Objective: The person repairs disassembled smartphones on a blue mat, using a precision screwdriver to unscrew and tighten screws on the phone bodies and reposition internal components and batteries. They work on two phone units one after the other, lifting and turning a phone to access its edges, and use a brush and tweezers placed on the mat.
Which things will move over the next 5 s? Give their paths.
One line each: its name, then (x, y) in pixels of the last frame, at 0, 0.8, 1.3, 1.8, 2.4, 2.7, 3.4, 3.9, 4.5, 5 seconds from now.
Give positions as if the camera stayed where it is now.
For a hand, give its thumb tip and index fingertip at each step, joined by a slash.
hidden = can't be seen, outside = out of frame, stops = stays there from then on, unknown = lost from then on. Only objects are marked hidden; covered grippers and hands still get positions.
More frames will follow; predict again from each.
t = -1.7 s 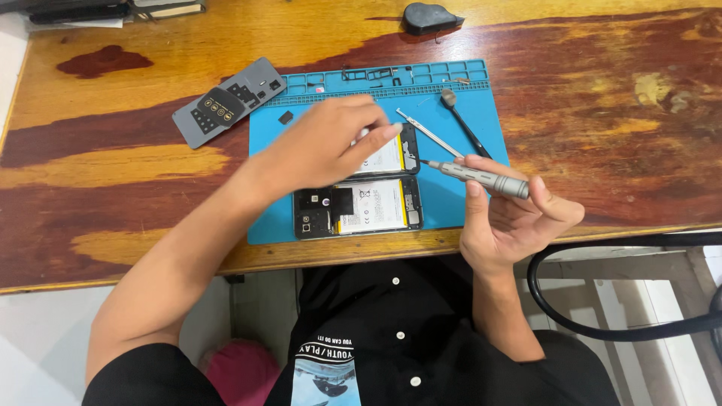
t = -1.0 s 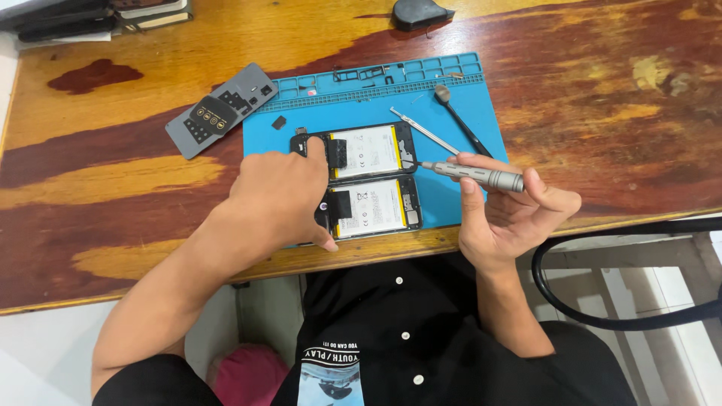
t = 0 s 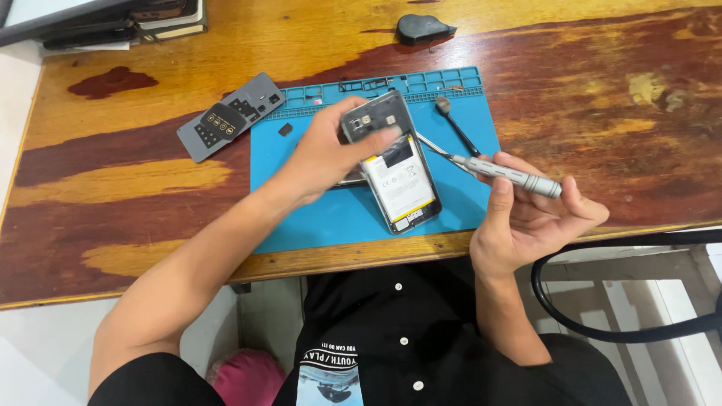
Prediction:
gray precision screwdriver: (505, 174) (478, 170) (468, 171) (459, 170) (463, 166) (459, 167) (483, 170) (481, 171) (482, 172) (475, 160)
opened phone with black camera cover: (391, 165) (365, 201) (365, 202) (365, 202) (365, 202) (365, 203) (353, 211) (365, 225) (364, 211) (363, 210)
left hand: (389, 137)/(386, 124) (386, 193)/(397, 166) (387, 192)/(398, 165) (386, 194)/(397, 166) (384, 193)/(396, 163) (385, 193)/(397, 163) (389, 215)/(400, 187) (398, 249)/(409, 191) (380, 250)/(413, 163) (385, 187)/(368, 109)
right hand: (506, 174)/(555, 187) (474, 174)/(523, 168) (461, 175)/(505, 163) (452, 177)/(491, 160) (453, 174)/(495, 155) (454, 176)/(490, 159) (487, 172)/(530, 166) (486, 171)/(529, 162) (488, 173)/(529, 166) (484, 169)/(525, 176)

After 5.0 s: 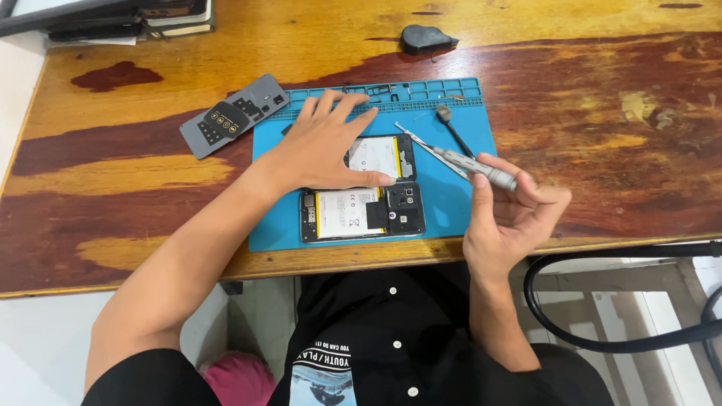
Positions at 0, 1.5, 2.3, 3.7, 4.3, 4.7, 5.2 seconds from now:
gray precision screwdriver: (474, 167) (467, 162) (477, 156) (441, 166) (427, 178) (431, 174) (441, 169)
silver tweezers: (433, 153) (427, 150) (402, 185) (408, 181) (400, 185) (399, 182) (406, 173)
small square phone component: hidden (293, 126) (360, 159) (363, 162) (363, 162) (363, 161) (368, 154)
left hand: (385, 190)/(370, 114) (293, 133)/(293, 119) (362, 173)/(363, 157) (362, 177)/(362, 163) (362, 176)/(362, 163) (359, 172)/(359, 159) (363, 180)/(371, 143)
right hand: (482, 176)/(522, 184) (438, 175)/(449, 155) (446, 170)/(451, 169) (415, 191)/(423, 174) (407, 200)/(409, 181) (413, 195)/(415, 179) (425, 178)/(428, 174)

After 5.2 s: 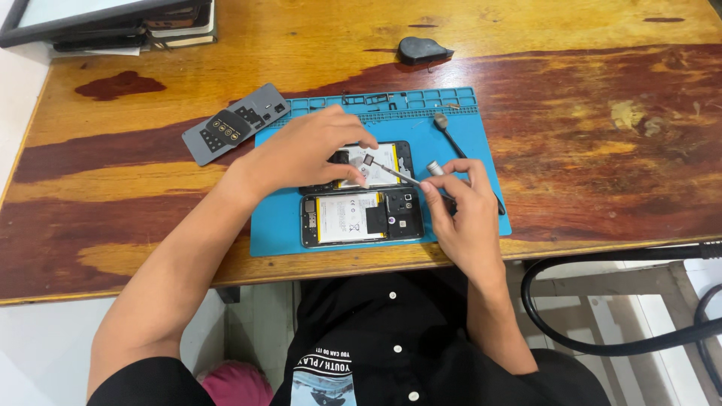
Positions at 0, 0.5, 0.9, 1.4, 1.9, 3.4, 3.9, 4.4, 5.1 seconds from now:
gray precision screwdriver: (439, 175) (442, 175) (437, 181) (446, 185) (446, 185) (452, 181) (462, 182) (447, 180) (441, 179)
silver tweezers: (405, 178) (416, 167) (402, 162) (347, 114) (356, 123) (378, 164) (384, 178) (362, 158) (338, 155)
small square phone component: (368, 160) (386, 143) (390, 111) hidden hidden (426, 170) (433, 181) (429, 188) (422, 188)
left hand: (363, 186)/(370, 150) (419, 187)/(428, 178) (403, 157)/(410, 163) (351, 123)/(346, 115) (352, 133)/(351, 122) (386, 171)/(386, 162) (396, 185)/(395, 177) (367, 166)/(366, 160) (385, 209)/(398, 171)
right hand: (423, 184)/(426, 180) (438, 177)/(438, 181) (427, 186)/(430, 186) (422, 190)/(432, 185) (419, 192)/(429, 184) (416, 192)/(434, 173) (423, 185)/(441, 175) (418, 190)/(429, 179) (414, 193)/(423, 181)

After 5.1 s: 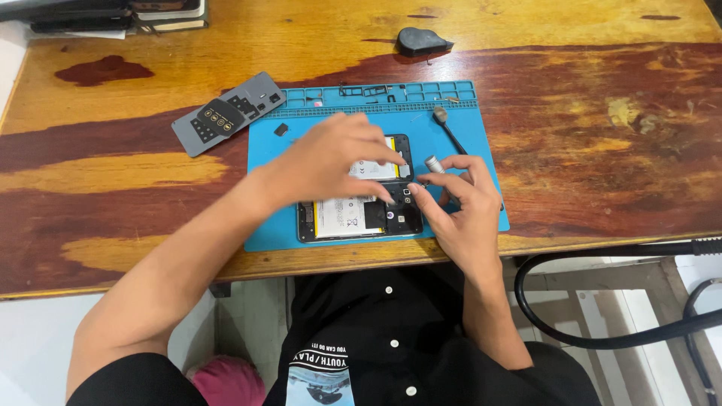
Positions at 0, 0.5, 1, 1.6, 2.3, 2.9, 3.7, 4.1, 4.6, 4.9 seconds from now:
gray precision screwdriver: (440, 174) (436, 175) (469, 171) (456, 181) (463, 197) (457, 195) (458, 195) stops
silver tweezers: (340, 148) (322, 145) stops
small square phone component: (421, 183) (417, 186) (405, 184) (406, 191) hidden hidden hidden hidden hidden hidden
left hand: (384, 204)/(398, 166) (410, 200)/(427, 177) (402, 199)/(403, 180) (400, 197)/(403, 175) (404, 207)/(405, 190) (403, 207)/(402, 189) (403, 208)/(404, 191) (403, 208)/(404, 189) (403, 206)/(408, 184) (405, 210)/(407, 192)
right hand: (413, 188)/(422, 176) (415, 189)/(425, 180) (452, 173)/(455, 162) (441, 175)/(472, 143) (436, 191)/(490, 184) stops

